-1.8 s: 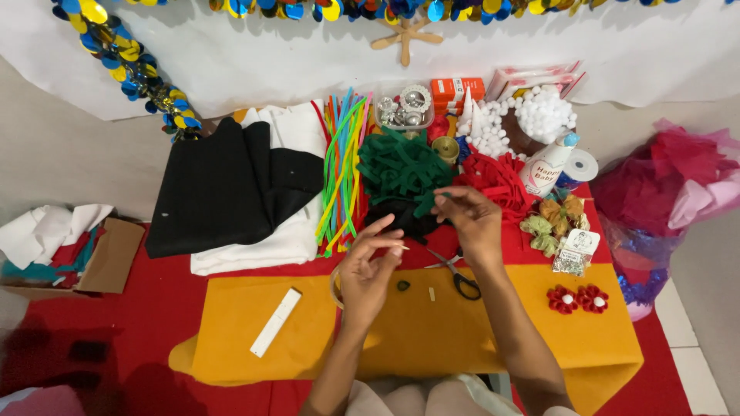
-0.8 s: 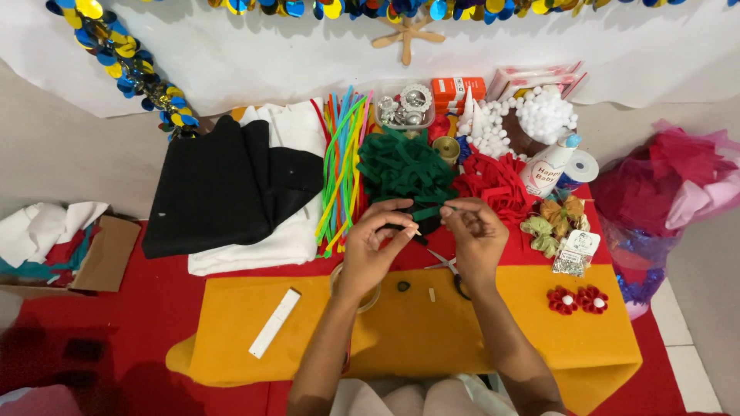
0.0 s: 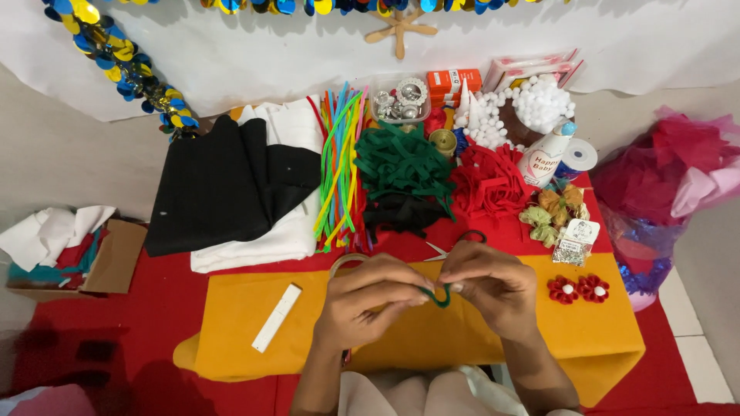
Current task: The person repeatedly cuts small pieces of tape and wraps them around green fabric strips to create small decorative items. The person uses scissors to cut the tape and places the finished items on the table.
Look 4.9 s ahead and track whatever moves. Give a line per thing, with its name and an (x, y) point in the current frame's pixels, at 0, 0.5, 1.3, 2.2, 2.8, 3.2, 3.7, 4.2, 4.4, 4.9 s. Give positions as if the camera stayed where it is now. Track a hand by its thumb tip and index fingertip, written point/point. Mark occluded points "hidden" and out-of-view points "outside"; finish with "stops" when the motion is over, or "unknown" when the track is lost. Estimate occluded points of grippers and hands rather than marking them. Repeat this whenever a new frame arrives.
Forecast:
green fabric strip: (438, 300) (432, 302) (415, 316) (418, 266) (395, 261) (392, 259) (394, 265) (401, 267) (403, 268) (408, 271)
small piece of tape: (421, 300) hidden hidden (415, 306) (413, 276) (429, 263) (432, 269) (419, 280) (416, 277) (420, 273)
left hand: (423, 295)/(427, 298) (418, 306)/(425, 301) (409, 305)/(414, 306) (419, 297)/(428, 298) (408, 276)/(407, 268) (402, 274)/(400, 267) (401, 275)/(400, 272) (409, 273)/(392, 259) (409, 273)/(400, 263) (415, 279)/(408, 262)
right hand: (449, 281)/(444, 279) (434, 292)/(433, 278) (423, 310)/(423, 303) (428, 271)/(434, 266) (418, 278)/(422, 266) (438, 266)/(439, 264) (438, 271)/(446, 267) (425, 280)/(429, 275) (422, 278)/(427, 273) (421, 272)/(428, 266)

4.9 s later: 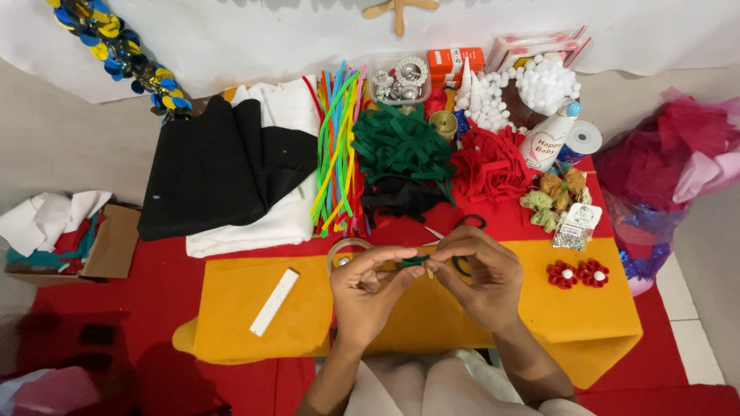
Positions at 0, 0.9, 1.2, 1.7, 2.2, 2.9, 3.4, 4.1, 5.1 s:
green fabric strip: (413, 261) (407, 266) (414, 270) (421, 273) (418, 277) (433, 261) (427, 252) (398, 264) (399, 265)
left hand: (420, 269)/(413, 252) (418, 269)/(406, 265) (424, 273)/(413, 269) (430, 277)/(426, 264) (429, 278)/(424, 258) (428, 282)/(423, 235) (416, 287)/(418, 240) (387, 278)/(396, 248) (397, 284)/(394, 251)
right hand: (427, 262)/(434, 256) (440, 262)/(452, 257) (433, 273)/(437, 264) (432, 270)/(433, 268) (430, 277)/(431, 276) (439, 264)/(441, 263) (437, 254)/(440, 253) (410, 260)/(410, 261) (412, 265)/(409, 255)

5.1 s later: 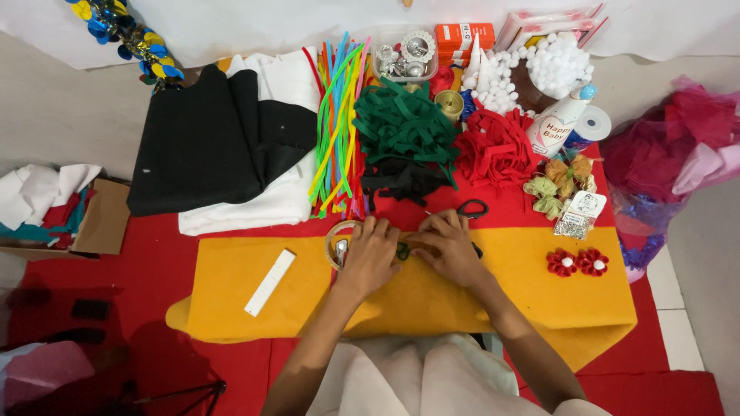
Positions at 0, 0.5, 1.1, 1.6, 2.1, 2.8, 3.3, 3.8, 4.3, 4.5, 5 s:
green fabric strip: (402, 251) (403, 249) (405, 240) (407, 239) (401, 236) stops
green fabric strip: hidden hidden hidden hidden hidden (435, 150) (434, 150) (407, 198) (422, 205) (424, 222) (426, 235)
roll of yellowish tape: (346, 244) (346, 244) (346, 244) (346, 244) (346, 244) (349, 248) (346, 252) (348, 244) (352, 222) stops
left hand: (397, 269)/(394, 236) (401, 263)/(400, 242) (395, 260)/(394, 236) (395, 254)/(403, 230) (393, 259)/(395, 225) (368, 272)/(326, 225) (370, 277)/(328, 232) (407, 218)/(400, 199) (401, 208)/(409, 203) (411, 218)/(415, 208) (418, 234)/(414, 205)
right hand: (413, 251)/(410, 240) (414, 250)/(414, 247) (413, 248)/(416, 248) (413, 248)/(419, 245) (427, 253)/(423, 247) (429, 152)/(425, 140) (428, 141)/(429, 148) (423, 204)/(418, 198) (439, 223)/(435, 209) (439, 229)/(431, 225) (428, 228)/(418, 215)

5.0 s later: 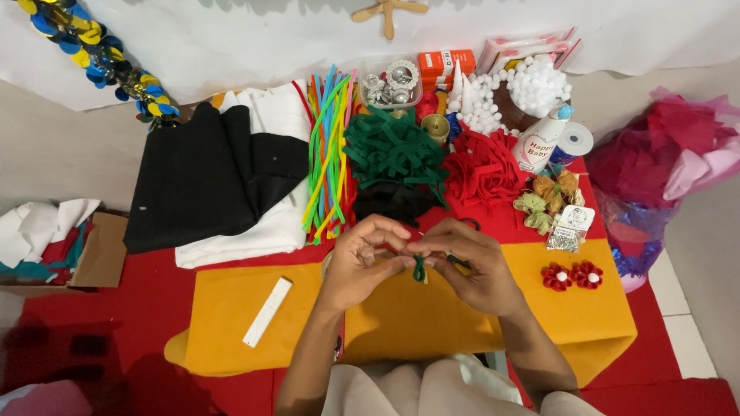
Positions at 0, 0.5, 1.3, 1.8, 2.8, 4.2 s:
green fabric strip: (419, 268) (414, 240) (416, 235) (410, 232) (410, 238) (410, 238)
roll of yellowish tape: (342, 271) (342, 271) (342, 271) (349, 264) (380, 286) (389, 293)
black-handled scissors: (453, 251) (453, 251) (453, 251) (453, 251) (479, 266) (418, 286)
left hand: (413, 261)/(408, 233) (379, 240)/(399, 214) (394, 262)/(392, 219) (369, 288)/(343, 245) (389, 322)/(376, 253) (400, 323)/(390, 260)
right hand: (422, 257)/(411, 245) (428, 235)/(424, 228) (430, 234)/(429, 232) (420, 232)/(412, 225) (475, 292)/(484, 256) (416, 276)/(427, 283)

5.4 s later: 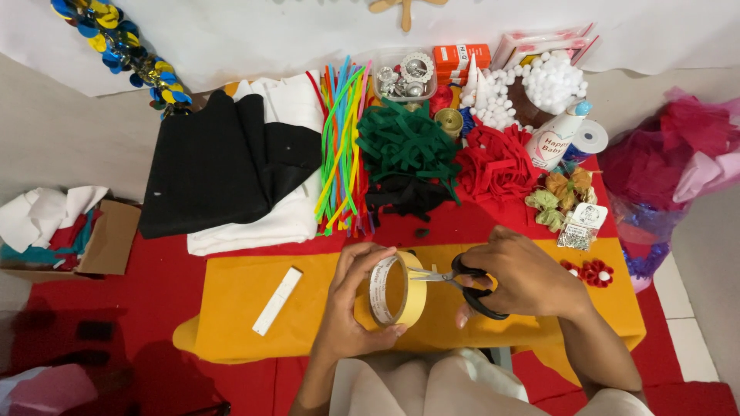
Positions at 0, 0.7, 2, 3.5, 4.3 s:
roll of yellowish tape: (398, 289) (396, 289) (327, 272) stops
black-handled scissors: (458, 281) (460, 276) (446, 312) (485, 242) (465, 251)
small piece of tape: hidden (416, 273) (418, 291) (377, 275) (412, 287)
left hand: (406, 325)/(394, 252) (405, 325)/(393, 252) (411, 286)/(409, 284) (371, 276)/(370, 262) (413, 282)/(393, 260)
right hand: (451, 318)/(480, 288) (451, 311)/(484, 281) (472, 315)/(467, 340) (476, 274)/(496, 230) (418, 282)/(417, 278)

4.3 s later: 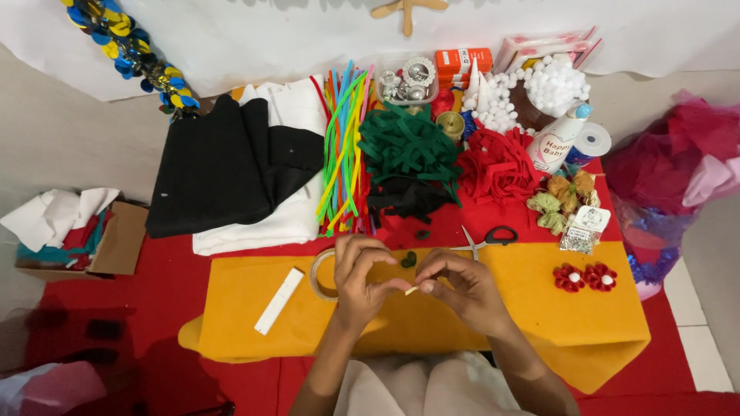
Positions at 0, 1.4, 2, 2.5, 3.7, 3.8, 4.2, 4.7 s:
green fabric strip: (422, 235) (425, 249) (417, 267) (408, 271) (396, 262) (396, 263) (402, 270) (410, 276)
small piece of tape: (412, 290) (455, 249) (429, 269) (419, 270) (408, 262) (409, 262) (410, 263) (413, 270)
left hand: (412, 285)/(393, 263) (425, 261)/(428, 242) (420, 281)/(425, 259) (415, 281)/(419, 262) (402, 265)/(400, 255) (403, 266)/(402, 256) (409, 270)/(402, 266) (412, 272)/(410, 276)
right hand: (418, 285)/(416, 282) (460, 260)/(464, 254) (433, 268)/(435, 264) (422, 266)/(427, 261) (412, 271)/(416, 270) (415, 267)/(415, 266) (420, 260)/(416, 273) (419, 269)/(422, 275)

